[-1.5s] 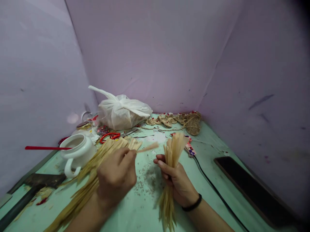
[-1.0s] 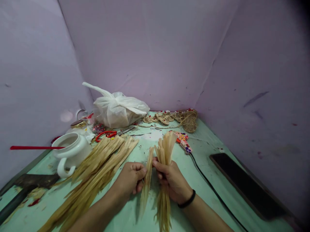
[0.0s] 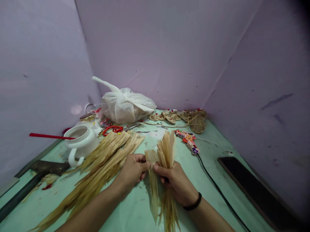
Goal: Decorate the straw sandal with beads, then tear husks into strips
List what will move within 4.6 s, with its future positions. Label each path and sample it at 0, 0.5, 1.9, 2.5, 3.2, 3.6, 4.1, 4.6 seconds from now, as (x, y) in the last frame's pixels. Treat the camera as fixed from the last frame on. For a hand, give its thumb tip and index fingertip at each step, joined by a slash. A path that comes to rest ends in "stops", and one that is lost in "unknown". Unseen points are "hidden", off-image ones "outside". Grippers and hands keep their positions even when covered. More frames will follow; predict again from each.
bundle of torn husk strips: (168, 177) (168, 178) (165, 177) (166, 176) (168, 176) (168, 176) (169, 176) (195, 159)
short pale corn husk: (153, 179) (150, 179) (148, 179) (148, 177) (148, 173) (148, 173) (148, 173) (142, 158)
left hand: (153, 162)/(149, 168) (150, 158)/(147, 163) (158, 168)/(155, 171) (157, 163)/(151, 168) (154, 159)/(147, 165) (154, 159)/(147, 165) (152, 158)/(147, 164) (144, 151)/(140, 157)
right hand: (153, 166)/(158, 170) (153, 165)/(157, 167) (152, 165)/(157, 174) (154, 163)/(157, 170) (155, 161)/(159, 168) (155, 160)/(158, 167) (155, 160)/(158, 166) (190, 144)/(189, 144)

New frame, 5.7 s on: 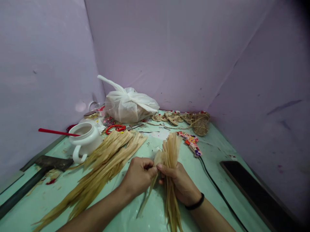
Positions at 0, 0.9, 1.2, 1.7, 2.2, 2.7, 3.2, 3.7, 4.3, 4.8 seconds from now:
bundle of torn husk strips: (170, 177) (170, 177) (181, 168) (174, 175) (174, 174) (176, 174) (178, 174) (183, 172) stops
short pale corn husk: (152, 180) (151, 181) (154, 168) (151, 180) hidden hidden hidden hidden hidden hidden
long tan corn husk: hidden hidden hidden hidden hidden (124, 174) (165, 179) (169, 176) stops
scissors with red and yellow handles: (122, 128) (122, 128) (122, 128) (122, 128) (122, 128) (122, 128) (122, 128) (125, 126) (120, 116) (122, 117)
left hand: (157, 168)/(157, 178) (160, 162)/(155, 167) (153, 153)/(149, 158) (160, 166)/(155, 171) (129, 152)/(127, 148) (132, 144)/(131, 147) (141, 142)/(140, 144) (130, 127)/(129, 123) (128, 122)/(127, 115) (124, 119)/(125, 110)
right hand: (157, 165)/(159, 167) (159, 163)/(158, 169) (174, 151)/(173, 153) (165, 161)/(167, 165) (165, 155)/(165, 161) (164, 160)/(167, 162) (163, 160)/(165, 164) (169, 159)/(169, 161) stops

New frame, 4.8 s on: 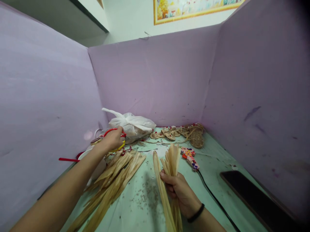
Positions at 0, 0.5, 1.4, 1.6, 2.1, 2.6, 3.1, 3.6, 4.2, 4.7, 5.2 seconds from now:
bundle of torn husk strips: (173, 184) (185, 178) (187, 169) (186, 169) (188, 168) (178, 174) (168, 187) (167, 190) (165, 189) (163, 189) (165, 188)
long tan corn husk: (162, 190) (188, 188) (173, 183) (173, 182) (178, 179) (169, 183) (150, 194) (148, 201) (148, 203) (147, 201) (148, 199)
scissors with red and yellow handles: (121, 140) (133, 165) (137, 179) (138, 168) (139, 149) (128, 148) (125, 150) stops
left hand: (123, 142)/(124, 134) (138, 161)/(147, 157) (138, 183)/(148, 176) unknown
right hand: (159, 173)/(163, 176) (169, 166)/(174, 168) (170, 172)/(173, 166) (169, 171)/(174, 169) (171, 162)/(175, 156) (163, 167)/(167, 169) (154, 175)/(157, 176) (153, 180)/(157, 183) (152, 185)/(156, 184) (150, 186)/(157, 185) (153, 180)/(156, 179)

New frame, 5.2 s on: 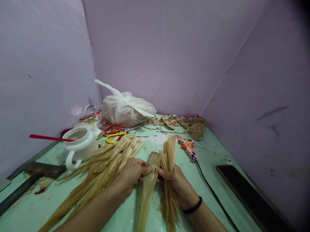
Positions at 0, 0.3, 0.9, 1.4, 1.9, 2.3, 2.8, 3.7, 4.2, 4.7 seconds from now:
bundle of torn husk strips: (169, 179) (182, 174) (247, 175) (169, 181) (169, 182) (166, 184) (182, 174) (168, 180) (175, 176) (168, 180)
long tan corn husk: (148, 189) (158, 181) (131, 173) (152, 191) (149, 192) (148, 196) (148, 167) (158, 170) hidden hidden
tapered tan corn husk: hidden hidden hidden hidden hidden hidden hidden hidden (114, 149) (152, 167)
left hand: (155, 168)/(149, 171) (146, 163)/(144, 163) (144, 154)/(137, 157) (159, 174)/(152, 179) (156, 174)/(149, 178) (160, 176)/(157, 179) (148, 159)/(146, 161) (153, 165)/(155, 168) (112, 141)/(112, 145) (149, 178)/(154, 178)
right hand: (156, 170)/(158, 168) (173, 163)/(175, 157) (241, 154)/(235, 147) (153, 168)/(158, 171) (152, 171)/(160, 177) (153, 173)/(160, 181) (176, 158)/(176, 161) (159, 165)/(157, 171) (163, 163)/(164, 165) (156, 166)/(154, 168)

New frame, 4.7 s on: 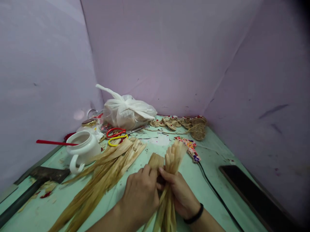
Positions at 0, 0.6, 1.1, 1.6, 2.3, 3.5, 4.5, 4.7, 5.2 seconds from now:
bundle of torn husk strips: (170, 182) (171, 183) (172, 185) (171, 186) (172, 184) (171, 185) (180, 176) (200, 171) (172, 185)
tapered tan corn husk: (154, 169) (143, 165) (152, 183) (151, 189) (151, 181) (153, 189) (152, 172) (147, 168) (154, 189)
left hand: (151, 180)/(157, 180) (147, 160)/(145, 165) (156, 171)/(152, 172) (161, 175)/(157, 175) (161, 172)/(156, 173) (159, 175)/(156, 178) (153, 165)/(149, 164) (150, 161)/(146, 162) (159, 176)/(155, 176)
right hand: (157, 168)/(156, 169) (156, 179)/(158, 171) (156, 172)/(158, 168) (156, 177)/(157, 166) (159, 172)/(161, 170) (155, 170)/(162, 177) (172, 159)/(172, 164) (193, 154)/(194, 157) (155, 170)/(159, 173)

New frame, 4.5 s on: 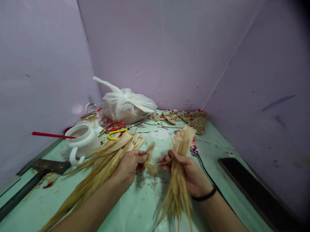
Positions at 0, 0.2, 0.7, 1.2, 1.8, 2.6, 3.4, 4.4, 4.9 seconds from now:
bundle of torn husk strips: (179, 168) (199, 163) (171, 175) (168, 177) (188, 167) (179, 170) (169, 175) stops
tapered tan corn husk: (151, 164) (146, 160) (153, 180) (153, 183) (144, 160) (164, 178) hidden hidden hidden
wide pale corn husk: hidden hidden hidden hidden hidden (118, 148) (152, 164) (151, 175) (149, 177)
left hand: (152, 157)/(148, 157) (149, 153)/(145, 154) (158, 167)/(154, 167) (160, 168)/(156, 170) (148, 152)/(143, 155) (120, 146)/(122, 146) (155, 173)/(162, 176) (158, 157)/(156, 162) (161, 168)/(159, 169)
right hand: (171, 151)/(170, 156) (192, 146)/(193, 149) (154, 162)/(158, 165) (153, 163)/(157, 170) (178, 149)/(183, 155) (165, 152)/(164, 163) (157, 159)/(158, 166) (156, 163)/(159, 163) (155, 168)/(159, 165)

